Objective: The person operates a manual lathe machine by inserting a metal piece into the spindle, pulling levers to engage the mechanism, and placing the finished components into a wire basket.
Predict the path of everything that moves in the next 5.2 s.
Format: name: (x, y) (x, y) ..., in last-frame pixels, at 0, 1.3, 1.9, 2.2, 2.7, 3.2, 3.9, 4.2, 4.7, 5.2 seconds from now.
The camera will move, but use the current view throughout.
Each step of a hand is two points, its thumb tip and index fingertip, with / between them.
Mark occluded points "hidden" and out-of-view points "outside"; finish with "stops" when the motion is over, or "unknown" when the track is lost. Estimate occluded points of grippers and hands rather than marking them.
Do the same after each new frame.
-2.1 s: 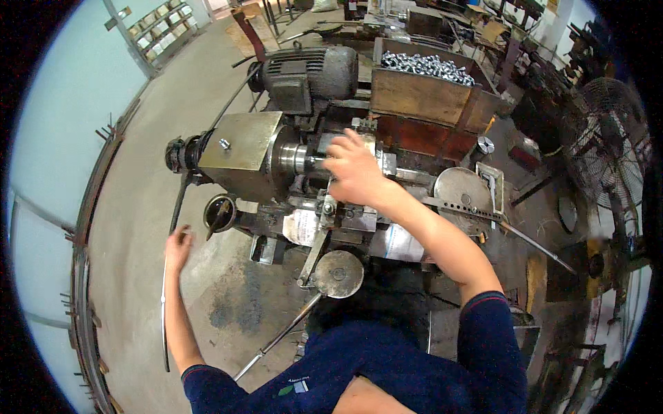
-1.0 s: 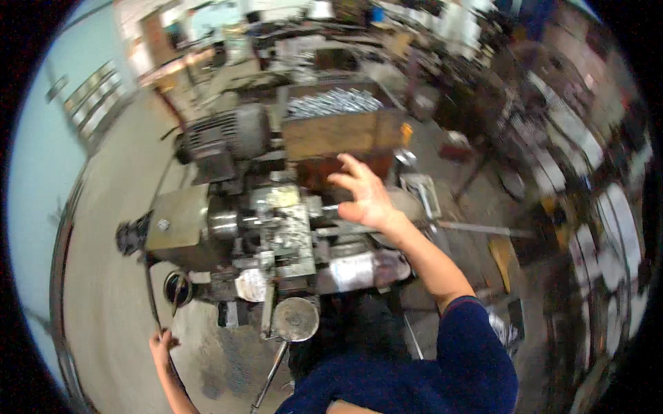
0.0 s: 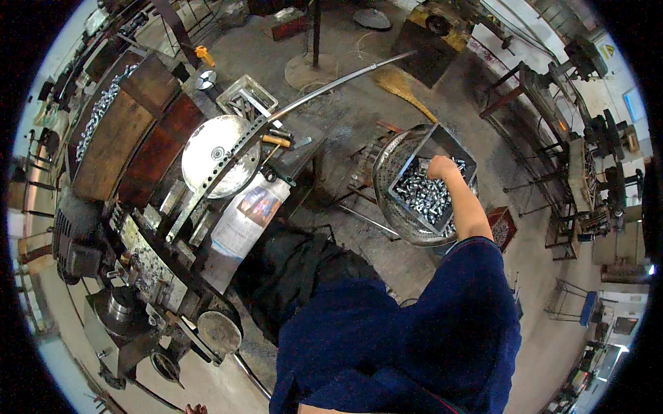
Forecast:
long curved clamping lever: (166, 402) (184, 413) outside outside outside stops
straight steel feed lever: (344, 80) (344, 80) (344, 80) (344, 80) (344, 80) (344, 80) (353, 93) (352, 158) (341, 179) (346, 90)
small shiny metal piece: hidden (421, 133) (135, 266) (137, 263) (134, 269) (138, 278) stops
left hand: (184, 401)/(186, 399) (190, 408)/(193, 406) (215, 411)/outside (220, 413)/outside outside (206, 363)/(202, 363) (231, 375)/(224, 374) (252, 381)/(249, 378) (235, 367)/(231, 364) (209, 360)/(201, 361)
right hand: (430, 172)/(435, 167) (432, 136)/(422, 134) (141, 290)/(133, 285) (138, 295)/(134, 288) (134, 305)/(130, 300) (167, 229)/(152, 224) (355, 99)/(352, 88) (371, 173)/(375, 158) (366, 196)/(368, 184) (352, 95)/(353, 81)

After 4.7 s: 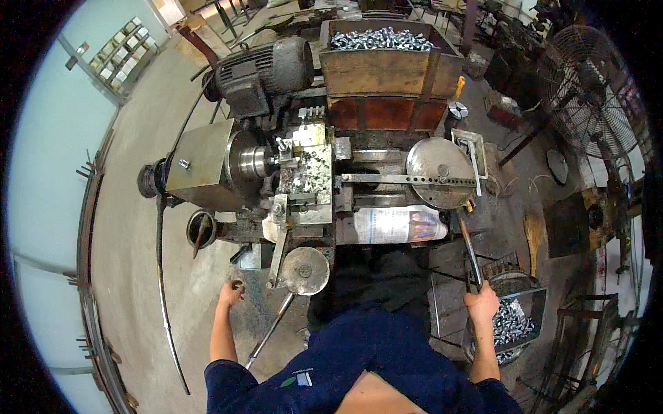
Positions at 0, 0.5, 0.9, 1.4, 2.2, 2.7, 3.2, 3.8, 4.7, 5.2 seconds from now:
long curved clamping lever: (161, 282) (161, 282) (161, 282) (161, 282) (175, 282) (168, 271) (167, 240) (171, 236) (171, 252) (174, 274)
straight steel feed lever: (476, 269) (526, 217) (527, 206) (531, 214) stops
left hand: (243, 287)/(241, 282) (233, 262)/(226, 255) (251, 253)/(243, 260) (250, 268)/(244, 263) (186, 283)/(180, 286) (181, 275)/(181, 274) (175, 272)/(180, 267) (181, 260)/(183, 259) (176, 262)/(176, 261) (180, 270)/(184, 270)
right hand: (474, 294)/(481, 288) (524, 222)/(532, 214) (523, 207)/(531, 199) (470, 203)/(477, 178) (276, 182)/(275, 174) (356, 84)/(350, 56) (527, 254)/(532, 240) (510, 313)/(515, 314) (508, 308)/(512, 308) (528, 273)/(525, 270)

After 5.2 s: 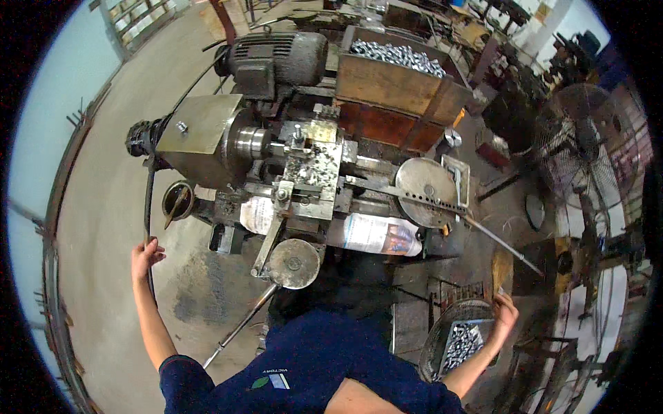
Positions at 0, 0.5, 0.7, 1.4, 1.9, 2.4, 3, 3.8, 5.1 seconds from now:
long curved clamping lever: (147, 243) (154, 258) (155, 263) (121, 250) (131, 249) (131, 249) (131, 249) (131, 249) (125, 244)
straight steel feed lever: (504, 245) (504, 245) (504, 245) (504, 245) (504, 245) (504, 244) (451, 283) (495, 255) (505, 245)
small shiny metal piece: (499, 293) (281, 142) (285, 140) (277, 138) (279, 146) stops
left hand: (154, 240)/(156, 241) (165, 274)/(153, 266) (165, 281)/(153, 273) (119, 268)/(119, 265) (207, 250)/(201, 242) (206, 248)/(204, 238) (200, 282)/(198, 277) (205, 240)/(200, 233) (140, 216)/(138, 208)
right hand: (497, 297)/(493, 294) (286, 163)/(287, 152) (282, 162)/(286, 150) (269, 159)/(272, 152) (386, 197)/(383, 180) (499, 248)/(505, 237) (447, 310)/(456, 306) (496, 263)/(503, 261) (336, 173)/(326, 150)

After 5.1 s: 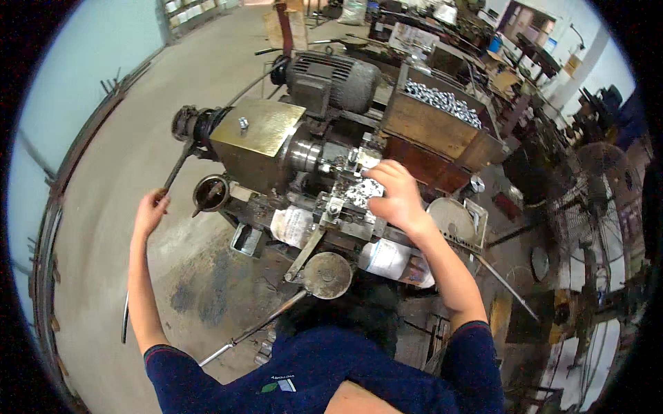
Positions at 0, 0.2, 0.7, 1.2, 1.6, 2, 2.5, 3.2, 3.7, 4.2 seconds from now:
long curved clamping lever: (146, 223) (150, 234) (170, 224) (170, 223) (166, 195) (167, 187) (166, 222) (175, 229) (174, 243) (172, 246)
small shiny metal piece: (324, 164) (322, 159) (344, 151) hidden hidden hidden hidden hidden hidden hidden
small shiny metal piece: hidden hidden hidden hidden hidden hidden hidden (438, 214) (331, 159) (331, 159)
left hand: (169, 199)/(168, 191) (157, 232)/(149, 235) (179, 232)/(177, 234) (178, 229)/(178, 226) (168, 218)/(170, 220) (170, 216)/(172, 220) (180, 224)/(179, 225) (185, 231)/(181, 228) (182, 262)/(172, 252) (181, 262)/(170, 251)
right hand: (379, 200)/(374, 177) (326, 180)/(326, 169) (347, 174)/(350, 164) (441, 189)/(444, 164) (498, 343)/(499, 342) (468, 371)/(472, 373) (470, 366)/(473, 365) (436, 246)/(435, 222) (332, 183)/(334, 173) (331, 184)/(334, 173)

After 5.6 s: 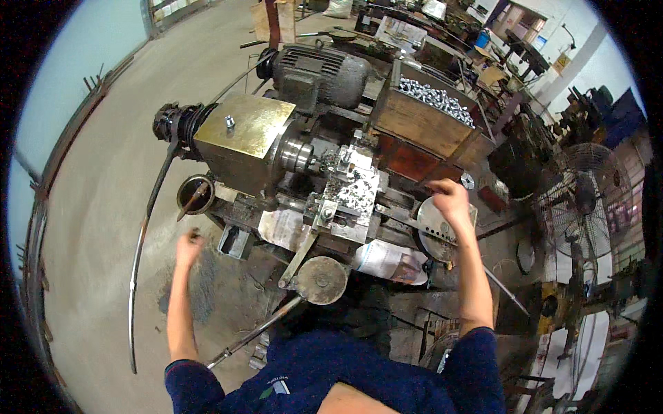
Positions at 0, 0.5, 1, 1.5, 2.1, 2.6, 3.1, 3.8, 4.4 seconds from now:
straight steel feed lever: (504, 289) (500, 285) (498, 287) (487, 295) (447, 325) (453, 321) (499, 279) (504, 276) (509, 276)
left hand: (200, 238)/(194, 231) (212, 240)/(212, 236) (204, 263)/(202, 256) (213, 261)/(211, 253) (215, 262)/(214, 256) (215, 249)/(214, 244) (234, 237)/(221, 237) (235, 240)/(225, 237) (191, 219)/(186, 211)
right hand: (435, 199)/(435, 185) (488, 289)/(492, 278) (485, 287)/(490, 276) (487, 305)/(492, 300) (440, 358)/(448, 353) (454, 348)/(460, 350) (498, 281)/(503, 276) (497, 278)/(505, 270) (350, 193)/(349, 173)

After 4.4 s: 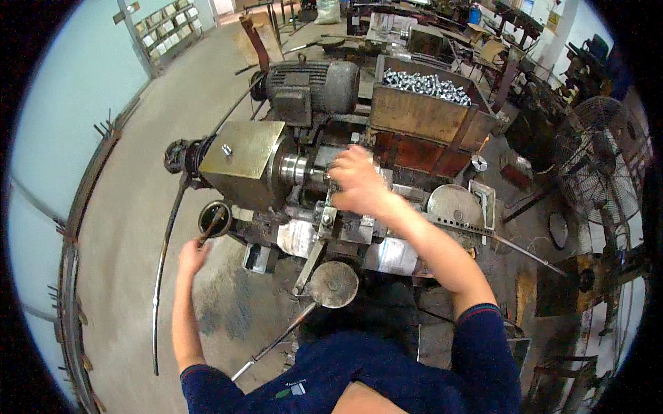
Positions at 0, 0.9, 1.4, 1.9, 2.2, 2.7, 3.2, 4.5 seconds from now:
long curved clamping lever: (162, 264) (179, 248) (182, 248) (174, 240) (177, 223) (176, 234) (174, 239) (182, 256)
left hand: (206, 246)/(202, 239) (189, 251)/(189, 254) (192, 251)/(191, 254) (182, 248)/(180, 251) (192, 243)/(190, 244) (179, 247)/(179, 247) (177, 247)/(176, 250) (189, 255)/(188, 258)
right hand: (343, 196)/(339, 178) (313, 195)/(314, 185) (416, 116)/(418, 92) (512, 286)/(518, 280) (507, 358)/(510, 358) (498, 356)/(502, 357) (496, 351)/(502, 355) (465, 258)/(456, 239)

